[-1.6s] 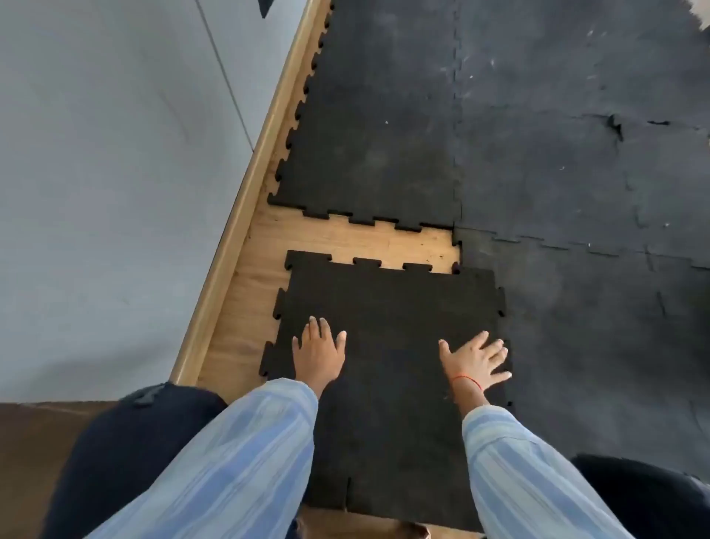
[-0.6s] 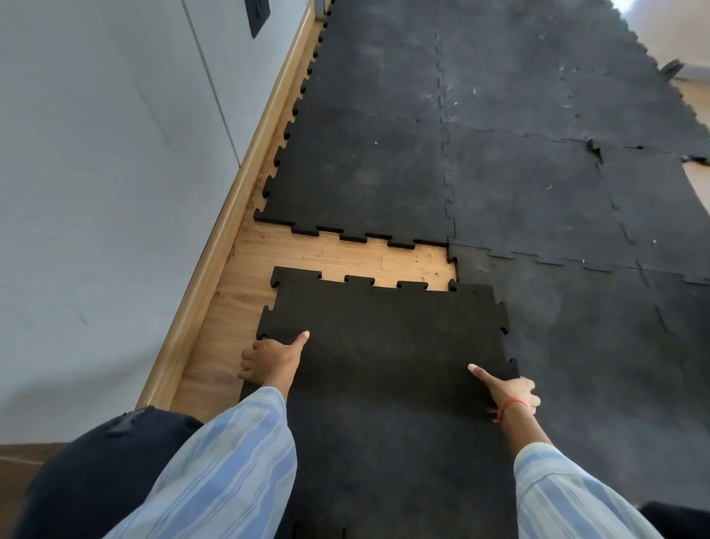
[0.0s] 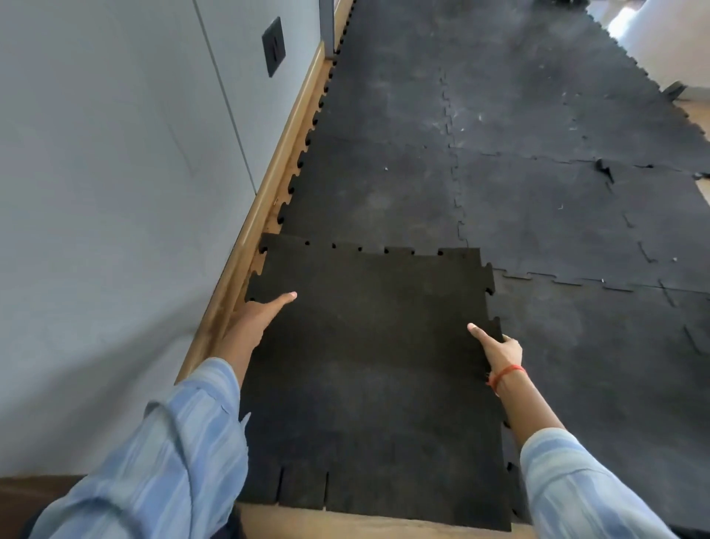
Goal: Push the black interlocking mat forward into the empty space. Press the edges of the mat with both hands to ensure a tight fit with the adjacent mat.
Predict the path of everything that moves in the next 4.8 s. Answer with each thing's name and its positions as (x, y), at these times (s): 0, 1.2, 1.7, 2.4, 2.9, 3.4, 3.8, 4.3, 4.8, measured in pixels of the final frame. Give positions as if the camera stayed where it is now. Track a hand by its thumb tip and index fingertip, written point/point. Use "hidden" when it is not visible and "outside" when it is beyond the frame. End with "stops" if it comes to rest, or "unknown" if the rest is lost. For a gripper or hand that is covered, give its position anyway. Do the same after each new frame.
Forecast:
black interlocking rubber mat: (372, 361) (363, 364) (363, 366) (351, 362) (352, 356) (350, 353) stops
left hand: (297, 292)/(253, 306) (304, 329)/(247, 305) (301, 340)/(248, 305) (387, 364)/(359, 329) stops
right hand: (464, 322)/(481, 336) (418, 353)/(477, 344) (427, 350)/(482, 357) (452, 381)/(491, 372) (463, 375)/(495, 367) (500, 376)/(524, 364) (515, 376)/(522, 369) (510, 368)/(514, 365) (497, 376)/(510, 371)

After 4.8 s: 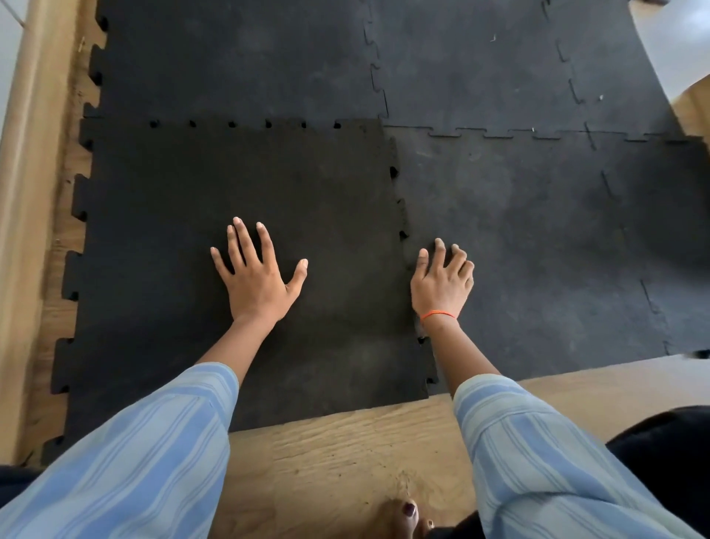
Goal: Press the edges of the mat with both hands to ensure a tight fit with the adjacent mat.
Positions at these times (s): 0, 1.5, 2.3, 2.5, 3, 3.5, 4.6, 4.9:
black interlocking rubber mat: (240, 262) (252, 263) (259, 267) (253, 266) (245, 266) (250, 253) (257, 254) (257, 249)
left hand: (302, 263)/(257, 230) (307, 254)/(265, 228) (339, 250)/(293, 215) (344, 232)/(301, 195) (351, 218)/(323, 185) (335, 180)/(307, 143) stops
right hand: (426, 255)/(440, 246) (419, 297)/(431, 279) (387, 276)/(418, 254) (386, 276)/(416, 255) (387, 250)/(417, 235) (410, 177)/(429, 161) (389, 129)/(400, 114) (356, 98)/(368, 74)

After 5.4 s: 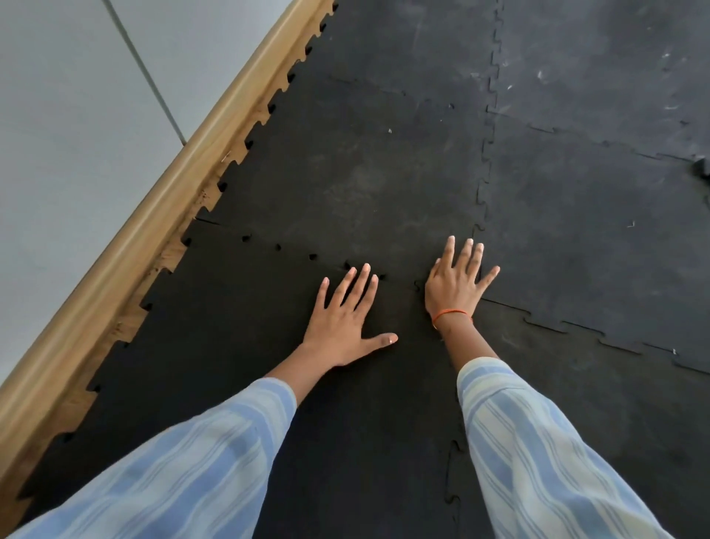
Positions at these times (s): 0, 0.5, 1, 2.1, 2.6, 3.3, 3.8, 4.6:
black interlocking rubber mat: (284, 385) (283, 383) (286, 386) (280, 393) (272, 394) (263, 411) (258, 409) (265, 417)
left hand: (395, 333)/(373, 273) (392, 319)/(373, 265) (338, 290)/(300, 244) (365, 314)/(361, 274) (390, 335)/(388, 296) (385, 393)/(380, 353) (385, 392)/(380, 353) (366, 487)/(352, 437)
right hand: (441, 263)/(455, 240) (434, 260)/(449, 244) (435, 270)/(454, 257) (410, 297)/(446, 275) (431, 331)/(463, 308) (440, 401)/(458, 373) (424, 489)/(448, 460) outside/(433, 520)

